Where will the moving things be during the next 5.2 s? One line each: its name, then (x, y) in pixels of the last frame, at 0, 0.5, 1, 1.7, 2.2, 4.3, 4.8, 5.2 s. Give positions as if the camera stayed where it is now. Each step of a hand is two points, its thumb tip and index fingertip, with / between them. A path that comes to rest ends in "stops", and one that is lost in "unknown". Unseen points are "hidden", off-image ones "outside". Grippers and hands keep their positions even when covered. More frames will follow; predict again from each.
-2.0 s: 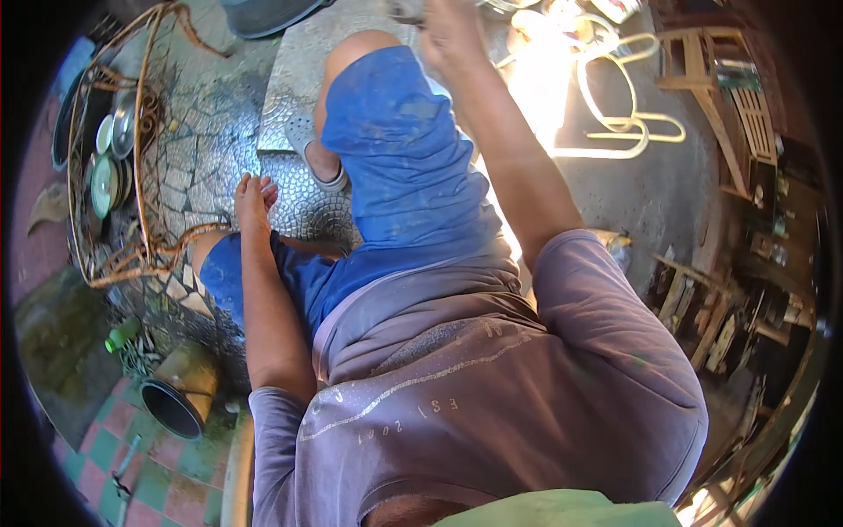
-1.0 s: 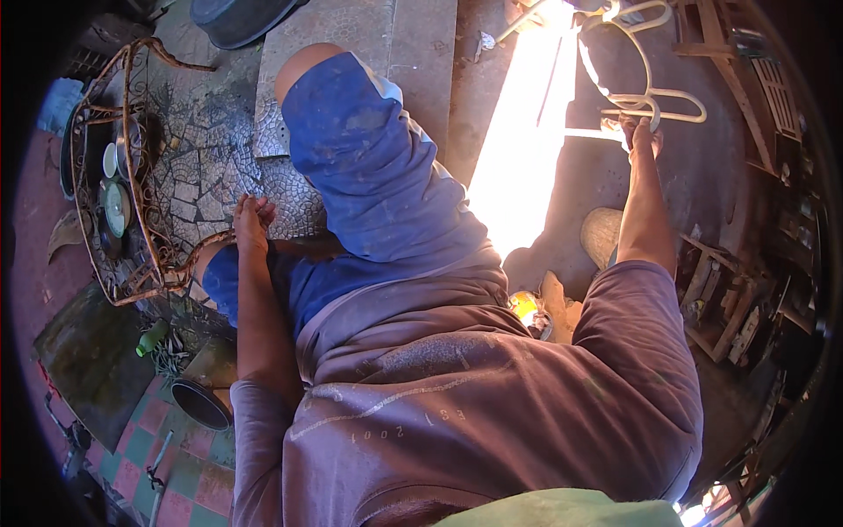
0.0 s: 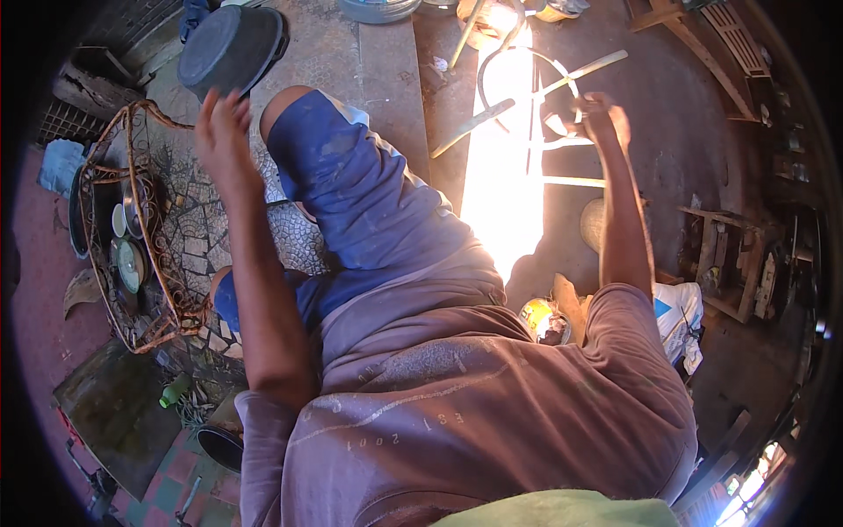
cream tubular metal stool frame: (529, 95) (546, 110) (554, 132) (550, 151) (547, 152) (70, 131) (100, 260) (144, 327)
small gray-brown scrubbing rag: (581, 112) hidden hidden (609, 171) (611, 151) hidden hidden (93, 439)
left hand: (220, 104)/(215, 94) (480, 126)/(464, 89) (486, 145)/(473, 111) (460, 162)/(459, 153) (459, 165)/(450, 159) (362, 137)/(355, 137) (355, 143)/(342, 139) (308, 163)/(304, 159)
right hand: (583, 101)/(588, 96) (602, 150)/(608, 160) (592, 181)/(594, 192) (618, 150)/(626, 159) (627, 127)/(620, 133) unknown

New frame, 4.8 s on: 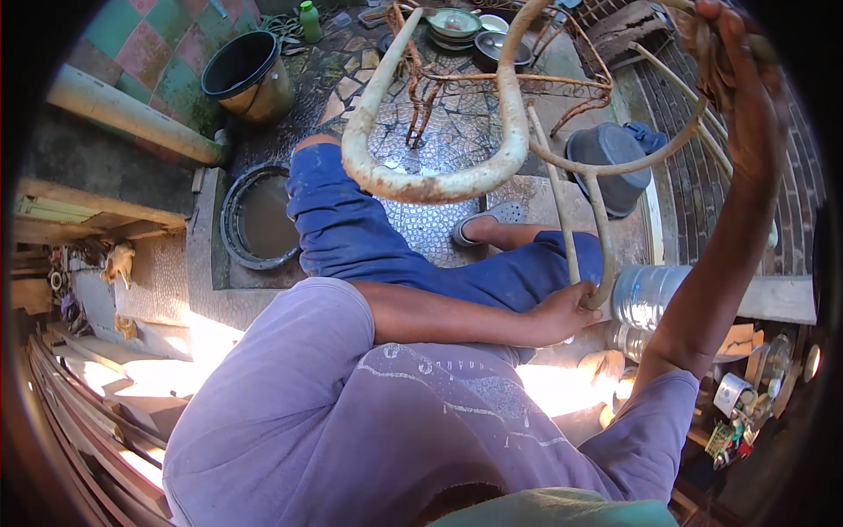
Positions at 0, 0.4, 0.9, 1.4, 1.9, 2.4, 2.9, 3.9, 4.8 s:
cream tubular metal stool frame: (606, 92) (496, 67) (432, 66) (431, 78) (418, 93) (414, 95) (406, 94) (410, 99) (404, 110)
small gray-brown scrubbing rag: (711, 66) outside outside (431, 14) (403, 49) (387, 59) (381, 59) (510, 134) (508, 112)
left hand: (600, 318)/(593, 302) (595, 286)/(586, 274) (579, 253)/(573, 247) (564, 231)/(559, 234) (532, 213)/(529, 217) (521, 214)/(524, 216) (370, 130)/(356, 110) (344, 139)/(342, 139) (332, 148)/(327, 146)

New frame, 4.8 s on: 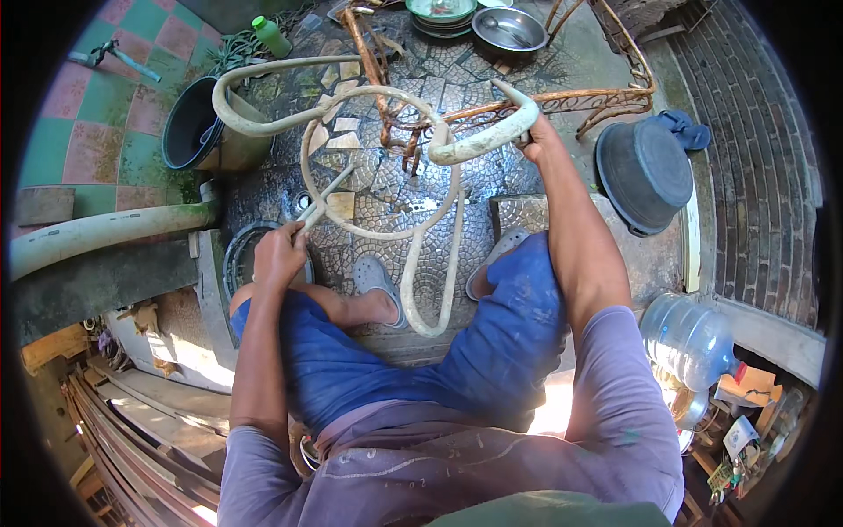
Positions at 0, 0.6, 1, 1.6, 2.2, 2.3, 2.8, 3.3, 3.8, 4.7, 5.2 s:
cream tubular metal stool frame: (382, 161) (386, 149) (391, 145) (394, 138) (393, 118) (387, 117) (383, 99) (378, 108) (384, 106) (377, 130) (372, 140)
small gray-brown scrubbing rag: (522, 137) (569, 124) (528, 153) (534, 121) (537, 161) (528, 163) (520, 143) (470, 112) (522, 149) (490, 192) (381, 275)
rusty ornate metal rack: (494, 72) (530, 77) (547, 89) (543, 73) (554, 73) stops
left hand: (303, 234)/(299, 227) (305, 213)/(304, 206) (306, 212)/(304, 205) (312, 209)/(311, 202) (325, 172)/(318, 150) (320, 168)/(314, 152) (308, 122)/(295, 110) (274, 166)/(261, 153) (282, 161)/(272, 151) (321, 262)/(309, 240) (354, 272)/(371, 248)
right hand: (514, 97)/(505, 100) (576, 99)/(573, 102) (521, 117)/(516, 126) (535, 92)/(532, 99) (521, 127)/(519, 127) (511, 132)/(509, 132) (522, 110)/(510, 109) (459, 111)/(465, 84) (520, 140)/(524, 122) (497, 167)/(494, 149) (369, 246)/(369, 226)

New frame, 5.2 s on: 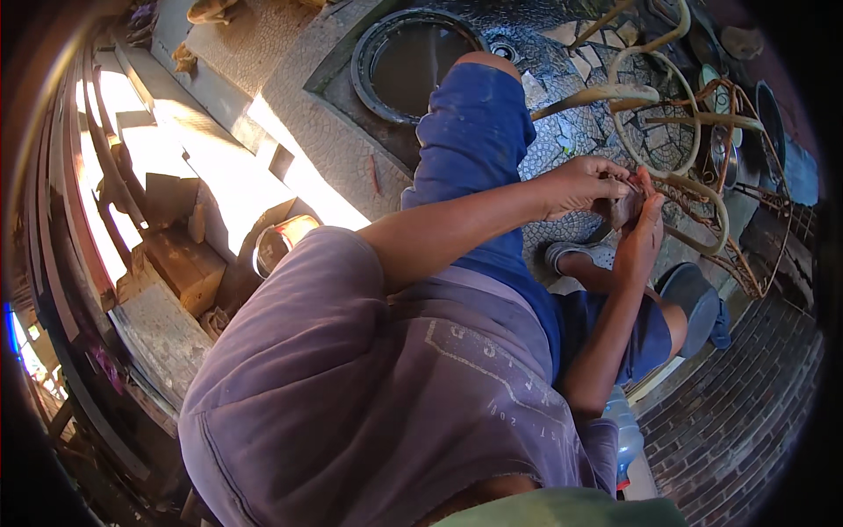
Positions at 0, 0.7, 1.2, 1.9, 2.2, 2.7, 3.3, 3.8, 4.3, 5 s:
cream tubular metal stool frame: (656, 112) (656, 112) (656, 112) (656, 112) (656, 112) (656, 112) (654, 136) (635, 125) (638, 129) (639, 131)
small gray-brown scrubbing rag: (624, 206) (405, 76) (398, 82) (388, 89) outside (597, 163) (658, 202) (644, 176) (656, 173) (650, 165)
left hand: (628, 186)/(627, 180) (400, 77)/(397, 81) (415, 106)/(408, 105) (388, 87)/(385, 92) outside (592, 156)/(587, 147) (586, 115)/(576, 73) (588, 99)/(584, 82) stops
right hand: (664, 195)/(641, 169) (612, 219)/(602, 217) (590, 238)/(581, 242) (588, 209)/(577, 214) (595, 188)/(591, 182) (623, 189)/(606, 174) (655, 196)/(666, 199) (646, 176)/(653, 172) (655, 176)/(661, 169) (651, 171)/(648, 164)

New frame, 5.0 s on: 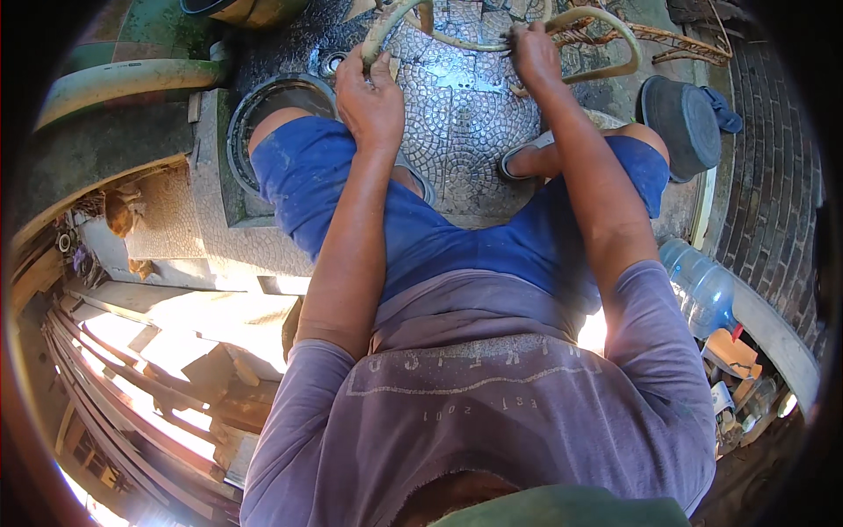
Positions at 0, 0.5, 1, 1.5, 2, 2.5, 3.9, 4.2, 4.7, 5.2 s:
small gray-brown scrubbing rag: (515, 37) (462, 40) (480, 48) (475, 57) (474, 52) (488, 50) (499, 74) (534, 48) (455, 54) (489, 46)
right hand: (520, 41)/(513, 38) (466, 49)/(457, 37) (481, 40)/(480, 33) (473, 60)/(470, 49) (474, 47)/(468, 44) (498, 53)/(481, 43) (508, 68)/(504, 61) (540, 46)/(541, 39) (460, 55)/(450, 48) (497, 37)/(492, 31)

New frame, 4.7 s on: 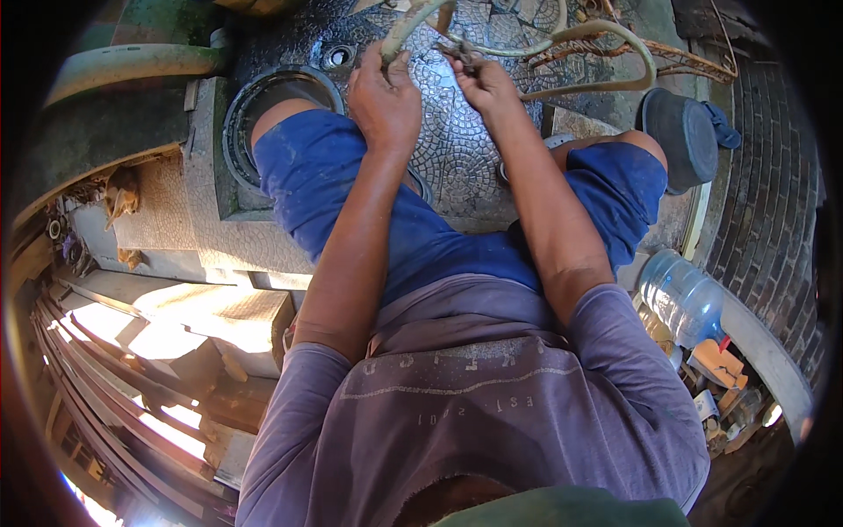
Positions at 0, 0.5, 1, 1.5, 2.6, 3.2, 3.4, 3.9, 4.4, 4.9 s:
cream tubular metal stool frame: (501, 20) (489, 13) (486, 1) outside (485, 2) (480, 1) outside outside (479, 6) outside
small gray-brown scrubbing rag: (462, 55) (500, 50) (477, 56) (442, 18) (440, 23) (457, 23) outside outside (435, 4) (467, 2)
right hand: (468, 57)/(459, 49) (508, 42)/(503, 35) (484, 53)/(478, 41) (454, 23)/(456, 8) (440, 13)/(442, 8) (468, 13)/(475, 7) outside outside (452, 4)/outside (481, 4)/outside

